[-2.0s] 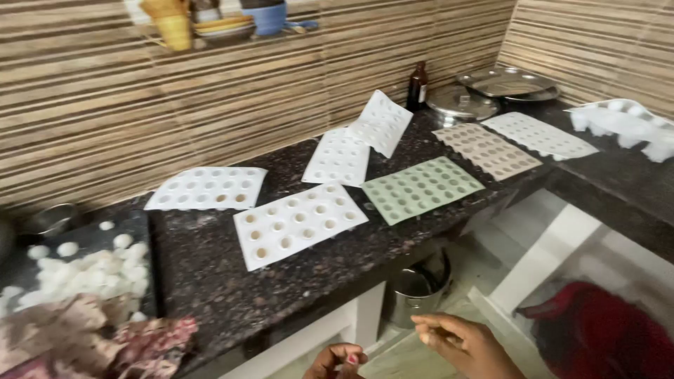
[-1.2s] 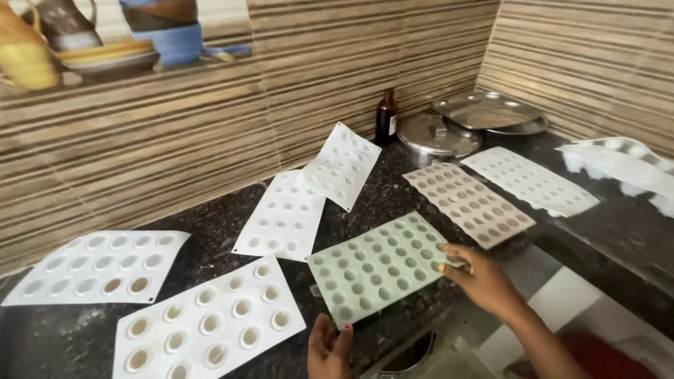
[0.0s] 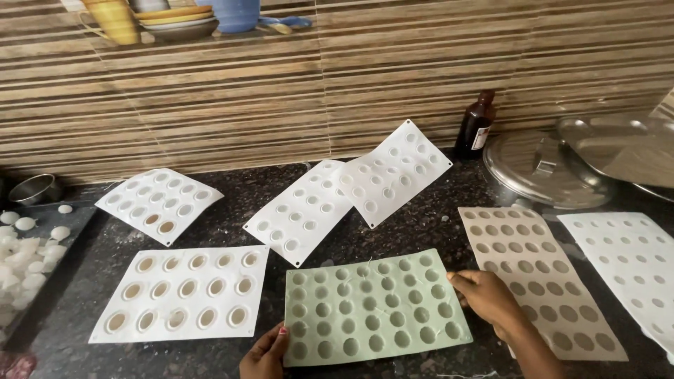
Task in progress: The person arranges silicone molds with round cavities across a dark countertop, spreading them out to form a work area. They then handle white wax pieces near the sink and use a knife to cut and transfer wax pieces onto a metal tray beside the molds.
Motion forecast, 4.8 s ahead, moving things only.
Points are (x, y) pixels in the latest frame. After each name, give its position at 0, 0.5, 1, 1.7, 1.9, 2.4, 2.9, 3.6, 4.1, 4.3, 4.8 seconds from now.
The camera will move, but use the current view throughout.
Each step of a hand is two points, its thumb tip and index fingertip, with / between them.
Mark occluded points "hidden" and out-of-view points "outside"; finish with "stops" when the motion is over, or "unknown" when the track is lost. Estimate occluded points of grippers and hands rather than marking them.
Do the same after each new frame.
green silicone mold: (374, 308) (365, 311) (347, 321) (221, 303) stops
left hand: (285, 330)/(287, 325) (276, 334)/(278, 331) (266, 341)/(272, 334) (87, 274)/(91, 281) (97, 273)/(103, 279) (96, 278)/(107, 280) (99, 284)/(109, 287) (95, 291)/(105, 295) (84, 298)/(100, 293) (86, 298)/(97, 296) (94, 289)/(108, 300)
right hand: (448, 276)/(446, 287) (442, 283)/(445, 293) (367, 255)/(373, 239) (252, 259)/(263, 263) (251, 262)/(267, 255) (255, 261)/(268, 260) (255, 260)/(261, 258) (247, 256)/(254, 254) (249, 264)/(254, 259) (259, 264)/(262, 260) (242, 273)/(253, 270)

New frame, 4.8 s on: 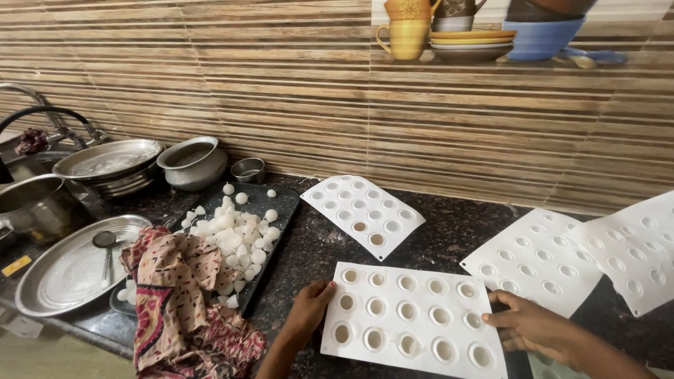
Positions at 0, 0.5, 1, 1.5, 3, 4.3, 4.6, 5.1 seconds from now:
green silicone mold: (553, 368) hidden hidden hidden hidden outside outside outside
white mold with large filled cavities: (409, 315) (406, 314) (407, 314) (406, 315) (353, 310) (334, 297) stops
left hand: (333, 285)/(337, 297) (330, 285)/(333, 284) (332, 284)/(335, 285) (331, 289)/(334, 289) (279, 287)/(284, 290) outside/(520, 377) (526, 370)/(515, 367) (535, 374)/(525, 376)
right hand: (479, 312)/(477, 308) (476, 313)/(482, 292) (483, 316)/(482, 288) (480, 315)/(482, 287) (422, 310)/(423, 281) outside outside outside

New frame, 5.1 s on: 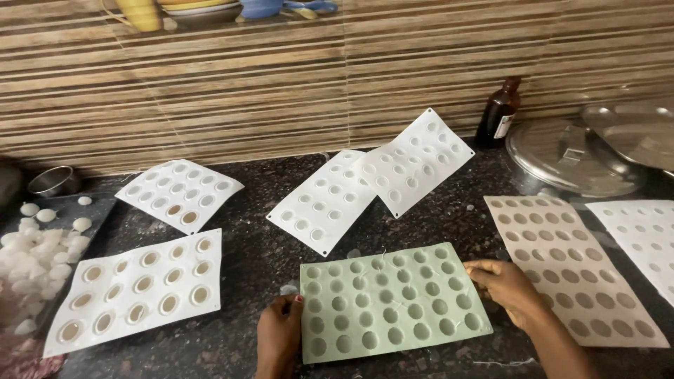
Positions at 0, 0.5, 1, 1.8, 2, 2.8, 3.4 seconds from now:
green silicone mold: (391, 302) (337, 307) (304, 310) (308, 315) (304, 315) (301, 318) (332, 282)
left hand: (299, 298)/(300, 302) (254, 302)/(257, 309) (227, 310)/(228, 313) (225, 337)/(221, 342) (226, 344)/(223, 347) (207, 349)/(205, 353) (346, 264)/(341, 255)
right hand: (470, 271)/(463, 270) (426, 271)/(421, 271) (401, 272)/(397, 272) (407, 282)/(402, 286) (405, 283)/(399, 287) (389, 286)/(386, 292) (486, 309)/(489, 306)

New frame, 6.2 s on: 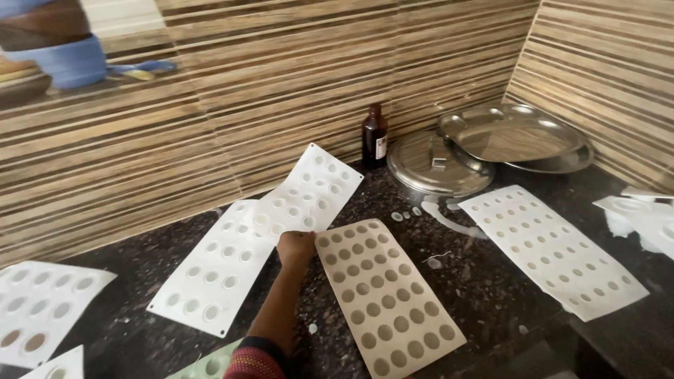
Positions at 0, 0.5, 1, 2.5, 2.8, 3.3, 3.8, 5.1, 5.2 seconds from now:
beige silicone mold: (383, 295) (365, 306) (358, 312) (347, 299) stops
white mold with many small cavities: (548, 249) (548, 249) (548, 249) (540, 258) (542, 258) (544, 257) (525, 266) (440, 284) (434, 288)
left hand: (315, 233)/(311, 242) (292, 246)/(289, 258) (278, 246)/(273, 251) (449, 226)/(441, 230) (454, 219)/(446, 227) (461, 216)/(454, 220) (446, 216)/(442, 219) (368, 232)/(363, 236) (361, 235)/(356, 240)

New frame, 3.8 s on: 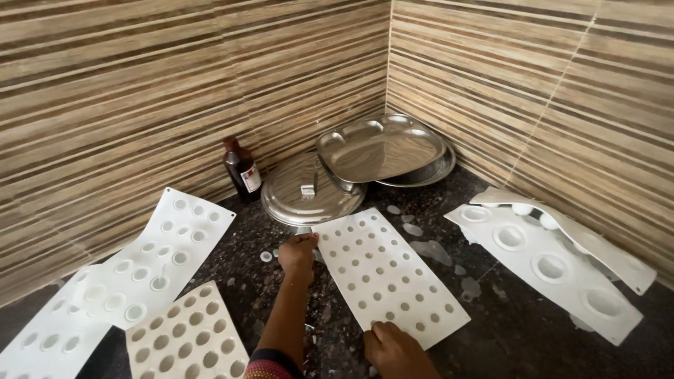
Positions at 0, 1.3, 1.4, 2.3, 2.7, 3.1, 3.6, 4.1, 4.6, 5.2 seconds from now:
white mold with many small cavities: (386, 279) (305, 313) (300, 318) (292, 312) (292, 312) (292, 312) (292, 312) (292, 312) hidden hidden
left hand: (317, 233)/(315, 237) (234, 266)/(231, 271) (228, 270)/(224, 276) (214, 250)/(214, 254) (257, 274)/(260, 272) outside outside outside unknown
right hand: (373, 346)/(376, 345) outside outside outside/(291, 378) (310, 310)/(327, 311) (270, 313)/(279, 315) outside outside unknown

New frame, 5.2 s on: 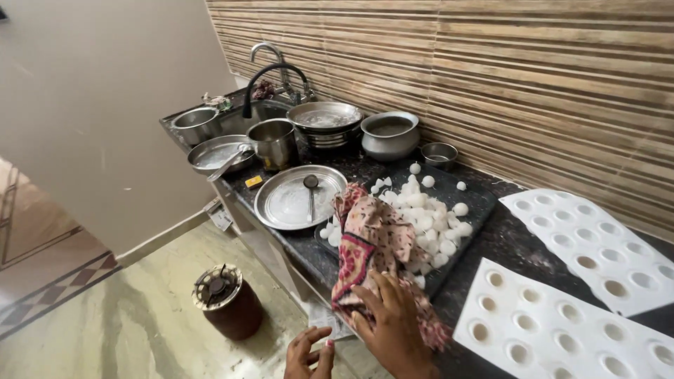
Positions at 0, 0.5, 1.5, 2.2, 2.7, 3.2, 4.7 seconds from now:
pink patterned cloth: (379, 258) (384, 237) (409, 236) (413, 237) (403, 232) (392, 231) (390, 218)
round steel plate: (300, 197) (300, 197) (300, 197) (312, 207) hidden hidden (296, 191)
left hand: (329, 343)/(325, 332) (301, 241)/(301, 235) (280, 222)/(277, 216) (284, 221)/(267, 219) unknown
right hand: (357, 316)/(358, 287) (355, 236)/(367, 209) (384, 234)/(394, 219) (387, 235)/(399, 225) (383, 224)/(391, 216) (353, 210)/(371, 198) (347, 202)/(360, 192)

